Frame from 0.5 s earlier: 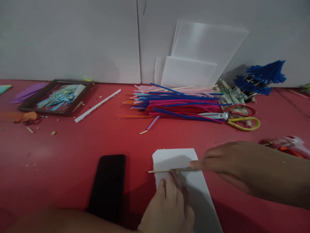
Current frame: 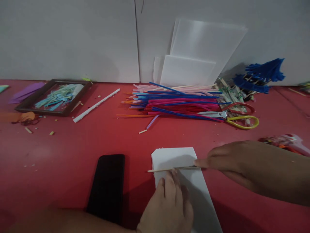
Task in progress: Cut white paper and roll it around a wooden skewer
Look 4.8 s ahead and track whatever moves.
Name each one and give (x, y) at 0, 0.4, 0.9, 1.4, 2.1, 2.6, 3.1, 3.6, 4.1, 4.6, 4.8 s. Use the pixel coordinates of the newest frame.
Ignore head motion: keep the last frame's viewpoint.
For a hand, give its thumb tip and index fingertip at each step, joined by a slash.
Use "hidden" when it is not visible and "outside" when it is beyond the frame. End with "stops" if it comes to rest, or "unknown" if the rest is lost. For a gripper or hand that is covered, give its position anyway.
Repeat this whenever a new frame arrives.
white paper sheet: (186, 192) (186, 192) (186, 192) (186, 192) (186, 192) (193, 191) (188, 186) (195, 182) (199, 183) stops
wooden skewer: (175, 169) (176, 169) (176, 169) (173, 169) (168, 177) (166, 156) (161, 156) (170, 157) (176, 164) (177, 177) (177, 176)
black and green utility knife: (215, 166) (221, 165) (228, 164) (230, 157) (231, 148) stops
left hand: (189, 206)/(184, 187) (188, 206)/(183, 188) (188, 206)/(184, 188) (179, 197)/(177, 179) (153, 175)/(162, 173) (145, 157)/(154, 160) (150, 159)/(157, 158) (154, 160)/(164, 157) (159, 171)/(168, 172) (173, 214)/(175, 202) (172, 210)/(171, 192)
right hand: (222, 161)/(199, 169) (226, 159)/(204, 168) (233, 161)/(210, 167) unknown

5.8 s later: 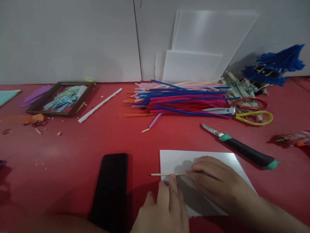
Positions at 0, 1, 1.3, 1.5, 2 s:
left hand: (167, 203)/(176, 188) (177, 203)/(179, 187) stops
right hand: (196, 175)/(187, 177) (198, 174)/(189, 178) (206, 175)/(198, 177) (210, 173)/(207, 178) (209, 173)/(207, 181)

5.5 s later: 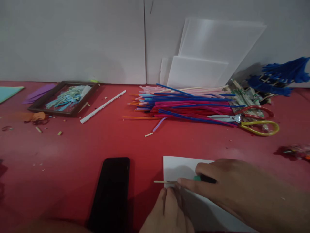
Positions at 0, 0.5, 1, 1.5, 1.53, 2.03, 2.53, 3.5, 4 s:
black and green utility knife: (207, 179) (207, 180) (210, 179) (215, 178) (215, 178) (211, 178) (212, 179) (222, 178) hidden
right hand: (223, 188)/(180, 188) (222, 192)/(182, 188) (228, 190)/(183, 186) (221, 187)/(185, 185) (220, 187)/(184, 185) (221, 189)/(182, 186) (221, 190)/(180, 185) (226, 184)/(192, 185) unknown

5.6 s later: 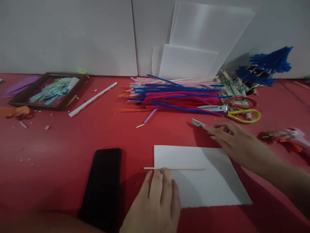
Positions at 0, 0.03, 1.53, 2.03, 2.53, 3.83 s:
wooden skewer: (174, 169) (174, 170) (175, 176) stops
left hand: (178, 208)/(174, 181) (177, 208)/(174, 183) (176, 221)/(176, 196) (176, 222)/(174, 190) (171, 211)/(177, 194) (169, 207)/(175, 194)

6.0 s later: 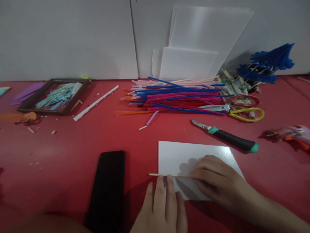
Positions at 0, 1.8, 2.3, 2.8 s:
black and green utility knife: (225, 137) (202, 164) hidden hidden
left hand: (172, 205)/(178, 194) (174, 204)/(177, 193) (175, 205)/(177, 191) (177, 210)/(179, 191)
right hand: (196, 175)/(191, 180) (224, 171)/(181, 172) unknown

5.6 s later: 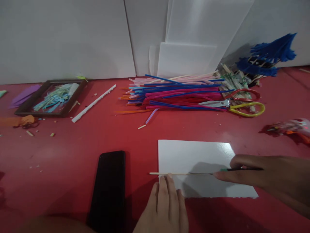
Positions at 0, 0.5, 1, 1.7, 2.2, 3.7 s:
wooden skewer: (179, 174) (179, 174) (178, 193) (179, 174) (130, 119) (130, 120)
black and green utility knife: hidden hidden (220, 125) (202, 126) (200, 130) (191, 131)
left hand: (176, 206)/(180, 191) (175, 206)/(179, 191) (171, 192)/(171, 180) (159, 165)/(161, 170) (123, 120)/(127, 122) (137, 130)/(138, 130)

